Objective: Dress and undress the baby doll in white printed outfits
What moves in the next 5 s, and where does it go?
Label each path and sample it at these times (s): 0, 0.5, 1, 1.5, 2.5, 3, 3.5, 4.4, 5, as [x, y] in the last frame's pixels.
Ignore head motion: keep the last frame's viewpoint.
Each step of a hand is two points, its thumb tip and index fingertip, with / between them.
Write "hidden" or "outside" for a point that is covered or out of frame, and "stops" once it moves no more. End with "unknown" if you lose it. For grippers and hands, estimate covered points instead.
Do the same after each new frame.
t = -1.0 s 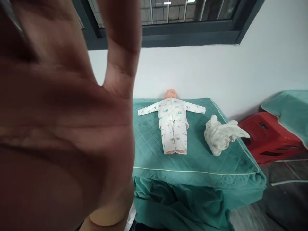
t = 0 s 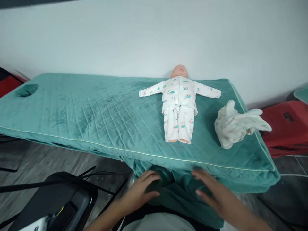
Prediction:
white printed baby shirt: [179, 93] [179, 93] [179, 93] [179, 93] [178, 99] stops
left hand: [159, 194]/[162, 179] [146, 230]/[140, 223] unknown
right hand: [202, 196]/[196, 178] [208, 219]/[193, 210] unknown

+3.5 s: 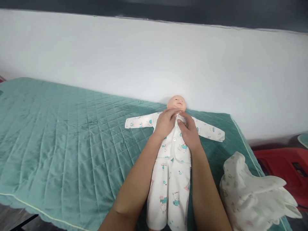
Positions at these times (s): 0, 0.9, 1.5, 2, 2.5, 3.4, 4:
left hand: [174, 115]/[182, 111] [177, 114]/[181, 113] [175, 116]/[179, 113] [175, 114]/[180, 112] [173, 114]/[181, 112] [175, 123]/[180, 124] [175, 125]/[177, 124]
right hand: [180, 121]/[179, 114] [179, 119]/[177, 111] [180, 118]/[177, 114] [180, 118]/[178, 113] [180, 119]/[179, 116] [183, 125]/[184, 119] [182, 129]/[178, 126]

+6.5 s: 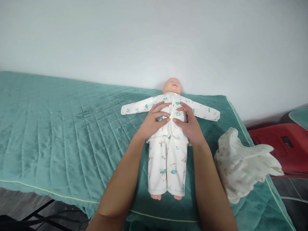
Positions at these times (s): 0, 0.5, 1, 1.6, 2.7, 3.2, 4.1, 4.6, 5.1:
left hand: [171, 119]/[171, 120] [170, 121]/[169, 121] [168, 121]/[169, 121] [169, 121]/[170, 122] [159, 108]/[157, 110] [140, 109]/[140, 106] [146, 105]/[151, 99] [144, 105]/[146, 99] [147, 109]/[147, 98]
right hand: [174, 120]/[177, 112] [174, 120]/[177, 112] [174, 120]/[177, 112] [172, 120]/[177, 112] [193, 111]/[193, 114] [202, 113]/[203, 114] [191, 101]/[188, 100] [191, 106]/[185, 96] [192, 110]/[190, 98]

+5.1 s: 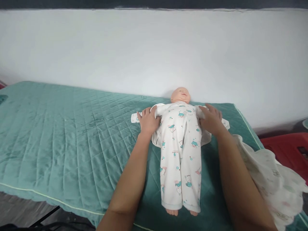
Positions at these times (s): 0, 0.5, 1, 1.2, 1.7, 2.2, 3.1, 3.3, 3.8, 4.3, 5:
baby doll: [180, 139] [181, 140] [186, 140] [190, 137] [189, 140] [184, 143] [185, 142] [183, 142] [178, 137] [176, 138] [173, 136]
white printed baby shirt: [180, 122] [179, 124] [163, 130] [163, 131] [164, 132] [161, 134] [203, 125] [204, 127] [202, 129] [201, 131] [198, 128]
left hand: [157, 117]/[156, 107] [157, 115]/[157, 107] [154, 118]/[155, 108] [154, 119]/[154, 110] [153, 116]/[153, 111] [157, 116]/[156, 108] [186, 111]/[191, 111] [202, 117]/[197, 118] [198, 116]/[198, 112] [200, 121]/[201, 119] [195, 111]/[198, 107]
right hand: [201, 118]/[199, 107] [158, 113]/[156, 110] [164, 112]/[162, 109] [170, 109]/[168, 107] [166, 112]/[164, 109] [190, 105]/[188, 100] [207, 115]/[206, 111] [207, 115]/[206, 113] [212, 115]/[208, 114] [210, 115]/[207, 116] [215, 116]/[212, 114]

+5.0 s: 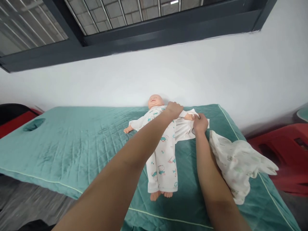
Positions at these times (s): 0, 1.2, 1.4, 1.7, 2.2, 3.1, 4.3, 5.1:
white printed baby pants: [162, 151] [159, 151] [159, 151] [158, 148] [158, 151] [158, 158] [159, 164] [161, 163]
left hand: [176, 114]/[180, 110] [156, 121]/[154, 113] [158, 122]/[155, 112] [159, 120]/[158, 111] [159, 121]/[158, 117] [153, 127]/[151, 128] [145, 141]/[147, 139] [145, 145]/[147, 140]
right hand: [196, 116]/[195, 115] [162, 121]/[166, 112] [159, 125]/[165, 112] [160, 122]/[164, 111] [160, 124]/[163, 113] [160, 129]/[169, 133] [160, 143]/[164, 143] [168, 147]/[174, 145]

